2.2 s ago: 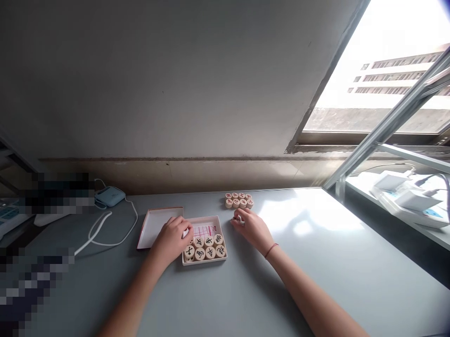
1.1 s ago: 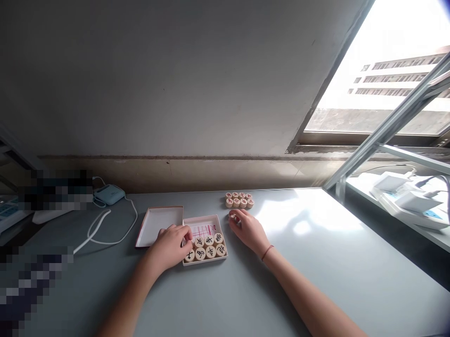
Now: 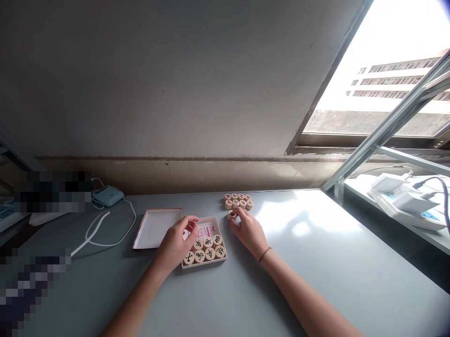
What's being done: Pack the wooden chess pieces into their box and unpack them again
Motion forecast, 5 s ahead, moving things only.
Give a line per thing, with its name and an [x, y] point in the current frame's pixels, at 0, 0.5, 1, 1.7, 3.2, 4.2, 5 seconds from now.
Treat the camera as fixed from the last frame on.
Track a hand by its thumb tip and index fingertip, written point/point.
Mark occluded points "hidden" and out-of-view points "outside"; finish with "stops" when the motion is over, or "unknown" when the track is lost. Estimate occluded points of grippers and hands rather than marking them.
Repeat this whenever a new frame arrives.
round wooden chess piece: [198, 243] [198, 243] [201, 237] [205, 228] [240, 217] hidden hidden
left hand: [197, 226]/[198, 223] [195, 228]/[198, 228] [202, 243]/[196, 248] [207, 230]/[204, 230] [208, 239]/[215, 230] [206, 238]/[212, 231] [208, 230]/[210, 231]
right hand: [234, 218]/[232, 216] [233, 218]/[231, 213] [216, 230]/[214, 225] [217, 233]/[215, 229] [241, 219]/[238, 215] [239, 216]/[238, 213] [216, 239]/[212, 230]

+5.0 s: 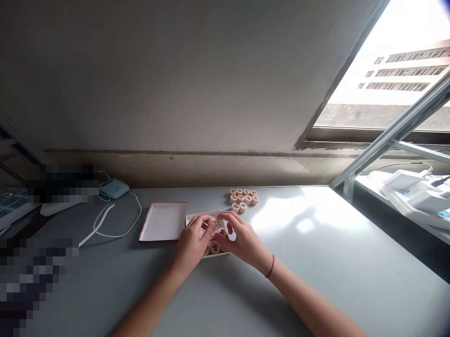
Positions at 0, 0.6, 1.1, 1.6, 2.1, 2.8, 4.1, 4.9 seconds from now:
round wooden chess piece: [214, 227] [254, 210] [251, 212] [251, 212] hidden hidden hidden hidden
round wooden chess piece: hidden [206, 217] [221, 230] [260, 207] [252, 207] stops
round wooden chess piece: hidden hidden hidden hidden hidden hidden [223, 228] [263, 208]
left hand: [213, 224]/[215, 225] [208, 221]/[208, 212] [222, 238]/[222, 226] [214, 232]/[222, 231] [211, 228]/[215, 228] [222, 232]/[224, 234] [220, 227]/[221, 230] [194, 222]/[194, 216]
right hand: [221, 232]/[218, 224] [255, 211]/[255, 209] [219, 241]/[218, 232] [258, 209]/[258, 208] [253, 212]/[252, 209] [232, 226]/[229, 229] [239, 222]/[235, 214] [263, 208]/[262, 208]

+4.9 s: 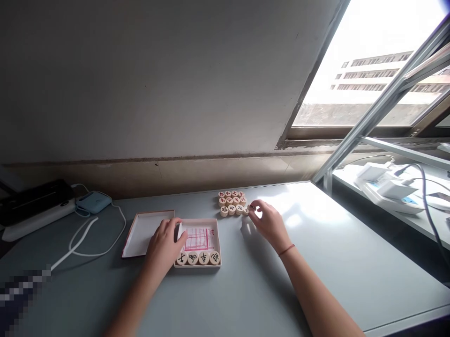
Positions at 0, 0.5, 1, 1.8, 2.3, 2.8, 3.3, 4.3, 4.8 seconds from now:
red-edged white box lid: [149, 234] [152, 240] [153, 244] [153, 246] [153, 246] [153, 246] [153, 246] [150, 249] [151, 249]
round wooden chess piece: [181, 258] [181, 258] [181, 258] [203, 240] [228, 224] [226, 223] [226, 224] hidden hidden
round wooden chess piece: hidden hidden hidden hidden [187, 254] [187, 254] [187, 253] [227, 221] [227, 218]
left hand: [182, 231]/[182, 225] [176, 236]/[180, 230] [179, 233]/[182, 232] [205, 240]/[202, 238] [180, 240]/[187, 237] [188, 240]/[190, 240] [189, 251]/[189, 257] [186, 236]/[183, 232] [177, 240]/[182, 235]
right hand: [250, 210]/[250, 210] [249, 213]/[248, 209] [243, 211]/[242, 207] [208, 251]/[201, 244] [231, 225]/[229, 228] [229, 222]/[226, 221] [226, 226]/[222, 225] [226, 225]/[224, 225] [229, 223]/[227, 220]

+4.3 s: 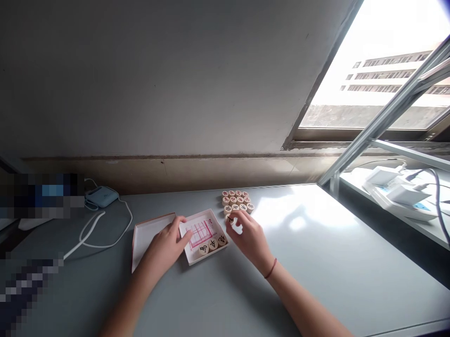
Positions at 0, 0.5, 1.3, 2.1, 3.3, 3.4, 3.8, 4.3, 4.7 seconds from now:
round wooden chess piece: [203, 250] [203, 250] [202, 247] [209, 236] [237, 222] [239, 221] hidden hidden hidden
round wooden chess piece: hidden hidden hidden hidden [204, 241] [211, 238] [244, 216] [240, 217] [239, 216]
left hand: [190, 232]/[187, 229] [181, 236]/[186, 231] [205, 245]/[201, 250] [214, 237]/[212, 236] [205, 237]/[200, 243] [210, 234]/[204, 242] [186, 232]/[185, 227] [183, 233]/[187, 237] [189, 231]/[190, 230]
right hand: [230, 224]/[228, 223] [233, 222]/[231, 219] [222, 228]/[221, 223] [218, 244]/[210, 240] [223, 234]/[221, 227] [213, 245]/[211, 235] [242, 218]/[242, 216] [242, 223]/[241, 221] [241, 221]/[240, 219]

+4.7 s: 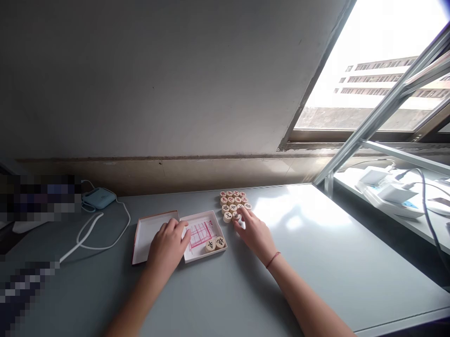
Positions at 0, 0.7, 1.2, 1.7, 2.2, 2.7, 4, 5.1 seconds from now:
round wooden chess piece: [210, 245] [212, 236] [248, 220] [244, 219] [244, 218] hidden hidden hidden
round wooden chess piece: hidden hidden [210, 247] [210, 245] [216, 233] [245, 216] stops
round wooden chess piece: [220, 243] [220, 243] [220, 243] [220, 243] [220, 243] [220, 243] [212, 235] [250, 218]
left hand: [187, 232]/[189, 230] [214, 236]/[212, 237] [216, 250]/[213, 244] [209, 245]/[212, 249] [208, 233]/[209, 233] [182, 229]/[180, 218] [215, 238]/[213, 239] [218, 248]/[225, 243]
right hand: [239, 221]/[237, 218] [221, 247]/[211, 239] [248, 223]/[247, 222] [249, 220]/[248, 223] [220, 237]/[216, 230] [246, 222]/[247, 220] [221, 244]/[217, 243] [246, 219]/[247, 223]

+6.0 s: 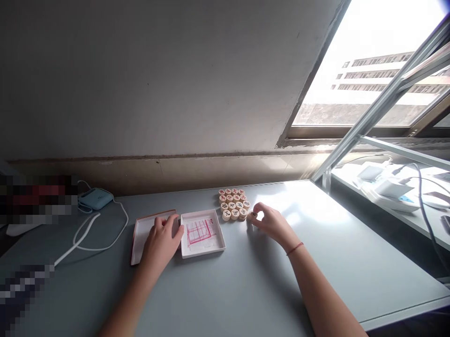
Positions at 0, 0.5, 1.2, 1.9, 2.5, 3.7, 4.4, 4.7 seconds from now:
shallow chess box base: [202, 233] [201, 233] [196, 233] [202, 231] [203, 223] stops
folded red-lined chessboard sheet: [200, 231] [200, 231] [192, 234] [233, 226] [247, 236] stops
left hand: [179, 226]/[177, 218] [180, 228]/[185, 228] [198, 252]/[192, 225] [187, 253]/[186, 258] [188, 244]/[186, 247] [204, 273]/[198, 282] stops
right hand: [255, 217]/[256, 216] [254, 216]/[254, 213] [202, 227]/[198, 221] [242, 214]/[239, 216] [251, 223]/[248, 220] [219, 266]/[224, 270] stops

